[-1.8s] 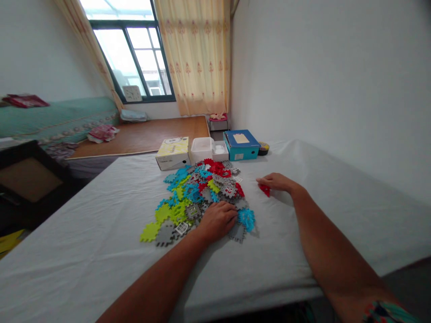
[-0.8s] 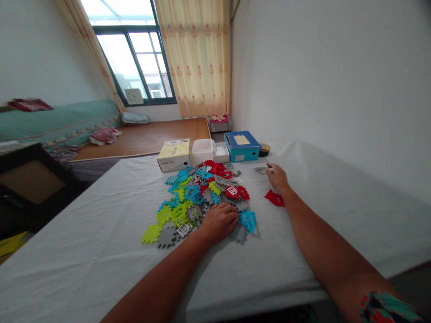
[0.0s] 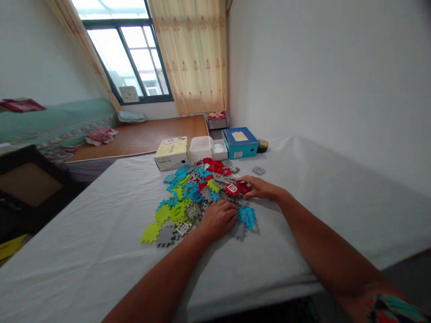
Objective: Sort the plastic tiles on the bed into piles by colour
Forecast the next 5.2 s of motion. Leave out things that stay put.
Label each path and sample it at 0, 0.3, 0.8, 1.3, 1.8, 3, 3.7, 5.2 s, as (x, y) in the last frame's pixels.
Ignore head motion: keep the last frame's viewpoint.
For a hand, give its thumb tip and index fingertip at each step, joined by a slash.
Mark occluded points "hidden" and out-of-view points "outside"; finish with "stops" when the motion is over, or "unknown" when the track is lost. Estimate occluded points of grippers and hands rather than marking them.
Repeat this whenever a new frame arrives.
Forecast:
red square tile: (274, 193) (274, 193) (274, 193) (274, 193) (274, 193) (274, 193) (275, 196) (287, 164)
red triangular tile: (243, 188) (253, 174) (260, 169) (260, 167) hidden (255, 165) (269, 190) hidden
right hand: (244, 200)/(235, 183) (249, 181)/(249, 173) (268, 171)/(262, 170) (269, 173)/(263, 174) unknown

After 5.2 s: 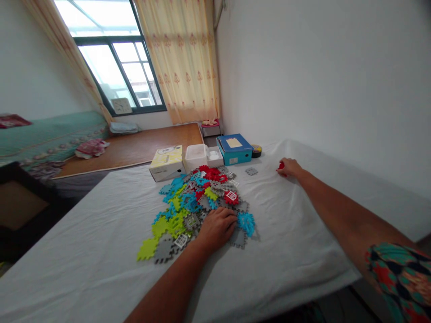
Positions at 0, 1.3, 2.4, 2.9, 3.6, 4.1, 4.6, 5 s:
lime green square tile: (211, 193) (211, 193) (211, 193) (211, 193) (211, 193) (204, 204) (207, 196) (278, 187)
grey toothed tile: (226, 187) (228, 186) (254, 168) (251, 171) hidden hidden hidden hidden
grey open-frame tile: (218, 185) (218, 185) (218, 185) (223, 189) (255, 171) stops
left hand: (235, 224)/(238, 222) (236, 225)/(239, 222) (235, 221)/(237, 217) (214, 202)/(215, 196) (153, 202)/(156, 202) (162, 202)/(167, 201) stops
right hand: (278, 171)/(281, 163) (228, 188)/(227, 186) (247, 170)/(249, 170) (231, 188)/(228, 186) (260, 172)/(257, 168) (220, 210)/(212, 194) (217, 189)/(213, 190) (282, 184)/(280, 184)

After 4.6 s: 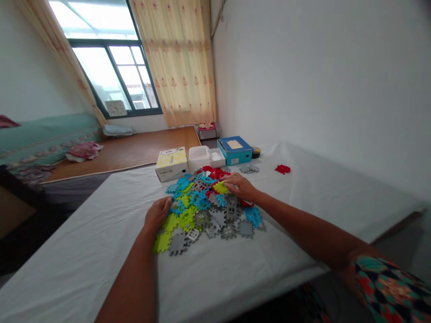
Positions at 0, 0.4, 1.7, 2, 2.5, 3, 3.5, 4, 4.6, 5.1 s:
red square tile: (284, 170) (284, 170) (279, 166) (278, 166) (278, 166) (278, 166) (278, 166) (275, 167) (276, 167) (273, 170)
lime green square tile: (222, 188) (278, 183) (312, 177) stops
right hand: (225, 186)/(221, 187) (281, 180)/(280, 181) (276, 168)/(277, 165) (252, 174)/(250, 170) (237, 187)/(233, 186) (251, 176)/(248, 175) (245, 187)/(241, 185) (272, 169)/(271, 164) (274, 170)/(279, 163) (271, 172)/(276, 167)

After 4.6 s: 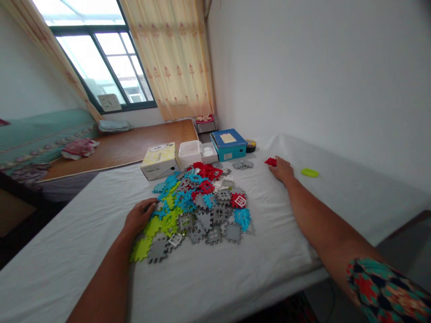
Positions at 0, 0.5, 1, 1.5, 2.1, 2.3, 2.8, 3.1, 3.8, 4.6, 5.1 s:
red square tile: (271, 162) (269, 165) (268, 173) (269, 173) (269, 173) (269, 173) (267, 174) (261, 180) stops
red triangular tile: (269, 161) (269, 161) (269, 161) (269, 161) (266, 165) (267, 166) (267, 171) (260, 181) hidden hidden hidden
lime green square tile: (310, 172) (310, 172) (310, 172) (290, 163) hidden hidden hidden (280, 164) (270, 159) stops
white window-frame tile: (240, 201) (240, 201) (240, 201) (240, 201) (240, 201) (240, 201) (240, 201) (240, 201) (240, 201) (237, 197) (242, 178)
right hand: (270, 165)/(276, 157) (266, 167)/(272, 161) (279, 168)/(281, 161) (287, 166)/(289, 161) (268, 167)/(267, 165) unknown

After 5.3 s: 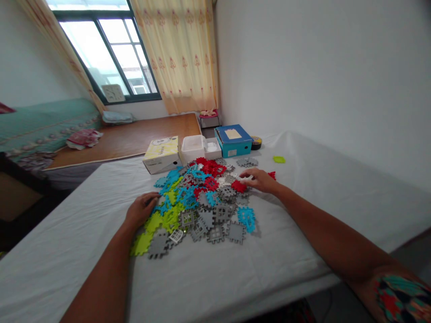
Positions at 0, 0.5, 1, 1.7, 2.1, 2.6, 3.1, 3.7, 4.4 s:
red square tile: (239, 186) (251, 165) (278, 165) (280, 172) (281, 178) stops
grey square tile: hidden (243, 185) (243, 185) (243, 185) (243, 184) (264, 162) (255, 155) hidden hidden
right hand: (242, 183)/(240, 178) (251, 172)/(250, 165) (274, 171)/(276, 164) (260, 169)/(258, 166) (242, 190)/(238, 183) (267, 161)/(267, 161) (257, 154)/(257, 154) (252, 168)/(244, 166) (243, 172)/(239, 169)

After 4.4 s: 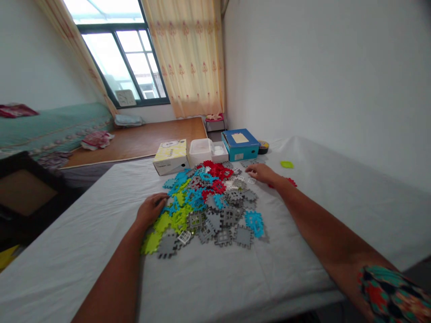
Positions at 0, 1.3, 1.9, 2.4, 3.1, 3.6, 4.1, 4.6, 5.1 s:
small grey lattice tile: hidden hidden hidden (232, 193) (232, 191) (238, 178) (256, 170) (257, 171) hidden
grey square tile: (250, 195) (250, 195) (250, 195) (250, 195) (250, 195) (250, 195) (250, 195) (248, 194) (256, 169)
right hand: (250, 175)/(245, 172) (254, 174)/(252, 172) (244, 180)/(240, 177) (239, 182)/(233, 180) (238, 196)/(234, 194) (242, 178)/(241, 177) (259, 168)/(257, 166) (252, 204)/(247, 194) (259, 168)/(255, 167)

